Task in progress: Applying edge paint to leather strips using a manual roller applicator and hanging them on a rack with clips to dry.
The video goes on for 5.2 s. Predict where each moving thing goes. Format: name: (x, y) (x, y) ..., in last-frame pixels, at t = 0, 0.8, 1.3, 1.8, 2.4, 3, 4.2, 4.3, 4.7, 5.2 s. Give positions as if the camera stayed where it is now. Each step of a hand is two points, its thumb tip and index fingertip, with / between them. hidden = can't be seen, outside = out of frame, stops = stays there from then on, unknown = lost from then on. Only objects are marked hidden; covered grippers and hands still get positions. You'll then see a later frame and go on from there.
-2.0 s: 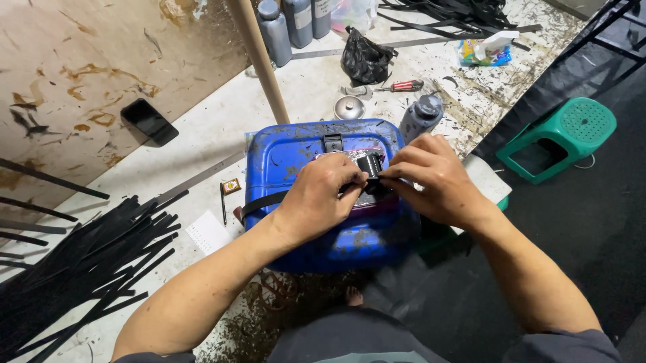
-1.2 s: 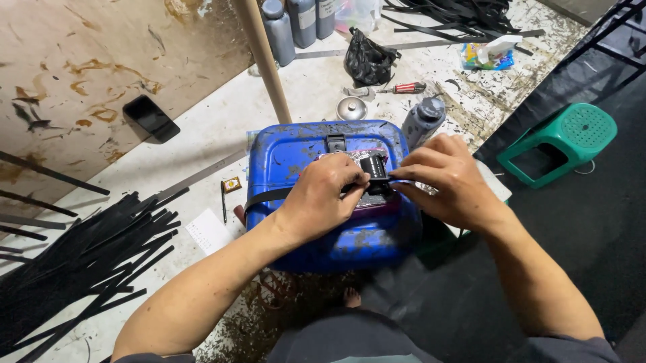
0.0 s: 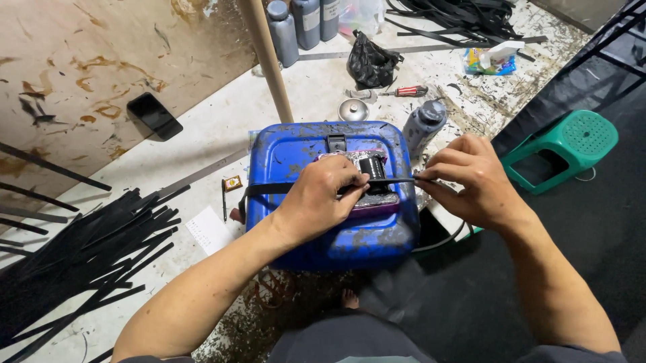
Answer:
right hand: (414, 181)/(422, 182) (396, 182)/(404, 184) (405, 183)/(413, 184) (412, 181)/(421, 181) (393, 182)/(401, 182) (390, 182)/(396, 183) (390, 183)/(397, 183) (387, 183)/(394, 185) (385, 183)/(392, 184) (393, 180)/(401, 185)

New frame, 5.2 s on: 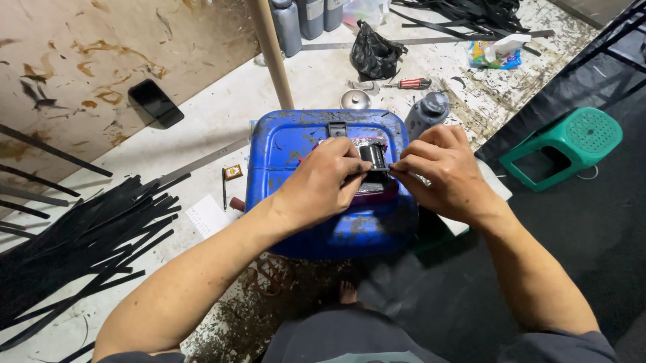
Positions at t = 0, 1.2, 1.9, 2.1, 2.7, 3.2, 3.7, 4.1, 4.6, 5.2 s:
black leather strip: (390, 169) (432, 160) (428, 159) (424, 160) (427, 165) (444, 216) (445, 269) (415, 336) outside outside
left hand: (362, 172)/(364, 177) (396, 157)/(417, 139) (397, 159)/(406, 139) (395, 160)/(405, 141) (401, 164)/(410, 149) (429, 230)/(420, 225) (442, 275)/(442, 289) (422, 345)/(428, 350) outside outside
right hand: (394, 168)/(402, 173) (441, 160)/(454, 164) (433, 158)/(458, 169) (428, 160)/(454, 173) (432, 163)/(456, 183) (459, 227)/(469, 244) (458, 280)/(472, 284) (455, 346)/(445, 340) outside outside

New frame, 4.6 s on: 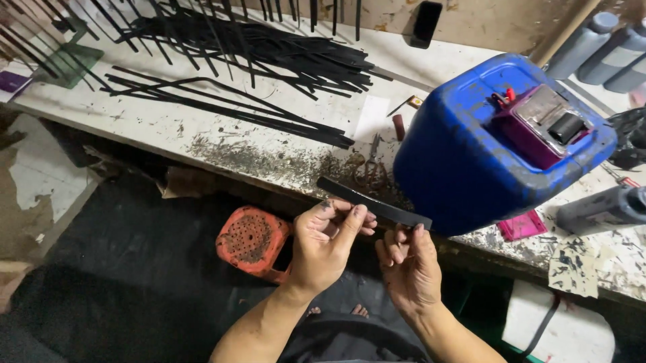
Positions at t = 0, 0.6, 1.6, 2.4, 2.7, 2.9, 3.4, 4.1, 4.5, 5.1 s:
black leather strip: (384, 210) (310, 210) (236, 241) (220, 260) (214, 264) (216, 263) (199, 271) (190, 278) (185, 280) (176, 283)
left hand: (366, 210)/(369, 217) (294, 218)/(301, 223) (239, 248)/(247, 250) (224, 265)/(236, 273) (213, 271)/(224, 273) (223, 267)/(233, 267) (197, 281)/(207, 278) (189, 285)/(203, 287) (187, 287)/(200, 289) (177, 292)/(191, 290)
right hand: (421, 224)/(406, 236) (361, 211)/(362, 225) (305, 220)/(313, 239) (281, 231)/(292, 244) (278, 235)/(284, 247) (266, 246)/(270, 253) (263, 242)/(269, 253) (259, 243)/(273, 256) (252, 242)/(259, 251) (241, 250)/(240, 254)

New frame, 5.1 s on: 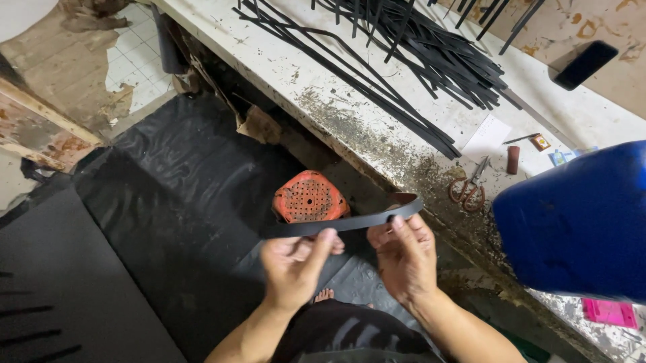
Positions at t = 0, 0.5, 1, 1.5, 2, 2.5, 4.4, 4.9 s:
black leather strip: (325, 226) (314, 226) (306, 218) (301, 203) (291, 176) (293, 123) outside outside
left hand: (331, 235)/(339, 239) (310, 235)/(319, 241) (279, 232)/(287, 239) (280, 218)/(289, 228) (266, 193)/(272, 197) (251, 148)/(257, 156) outside outside
right hand: (393, 221)/(390, 224) (389, 214)/(388, 221) (432, 188)/(437, 191) (408, 169)/(415, 182) (382, 144)/(388, 153) (366, 86)/(374, 93) outside unknown

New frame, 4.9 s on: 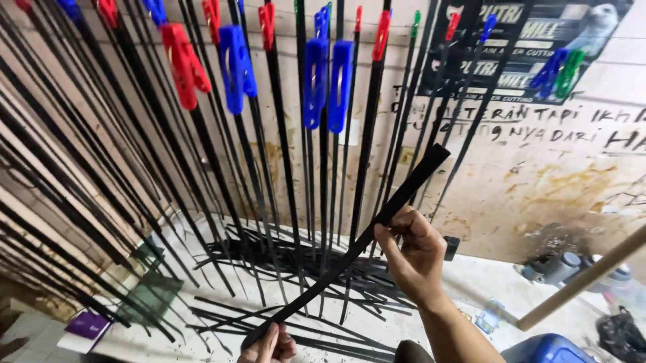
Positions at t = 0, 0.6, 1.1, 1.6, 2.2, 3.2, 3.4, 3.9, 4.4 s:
black leather strip: (338, 269) (399, 213) (425, 217) (431, 194) (429, 183) (412, 182) (412, 184) (410, 181) (405, 185)
blue clothespin: (548, 73) (548, 73) (548, 73) (548, 73) (502, 51) (459, 47) (453, 51) (449, 54) (444, 50)
left hand: (275, 323)/(288, 330) (344, 267)/(347, 295) (456, 137)/(446, 143) (454, 110)/(453, 110) (445, 104)/(444, 114) (426, 100)/(434, 97) (426, 99)/(434, 98) (427, 95)/(433, 101) (415, 115)/(410, 95)
right hand: (377, 227)/(390, 239) (407, 196)/(419, 208) (447, 191)/(444, 193) (516, 107)/(547, 75) (485, 41)/(482, 34) (459, 26)/(456, 15) (454, 30)/(451, 22) (446, 40)/(446, 28) (442, 37)/(441, 25)

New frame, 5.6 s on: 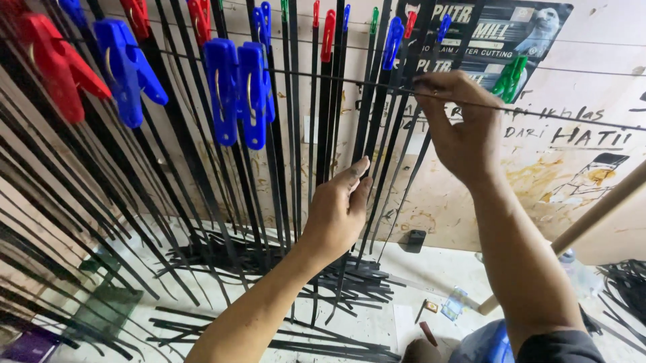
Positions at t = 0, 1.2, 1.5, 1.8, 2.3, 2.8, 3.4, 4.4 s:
black leather strip: (361, 192) (349, 243) (355, 226) (362, 190) (371, 170) (368, 171) (360, 178) (347, 213)
left hand: (367, 185)/(367, 159) (320, 322)/(327, 317) (342, 320)/(348, 316) (362, 300)/(367, 284) (364, 272)/(367, 257) (359, 268)/(364, 254) (351, 272)/(357, 258) (314, 298)/(321, 289)
right hand: (419, 88)/(419, 83) (352, 304)/(359, 311) (375, 252)/(377, 250) (411, 150)/(410, 127) (422, 73)/(416, 33) (416, 69)/(411, 34) (364, 63)/(351, 15) (353, 274)/(362, 284)

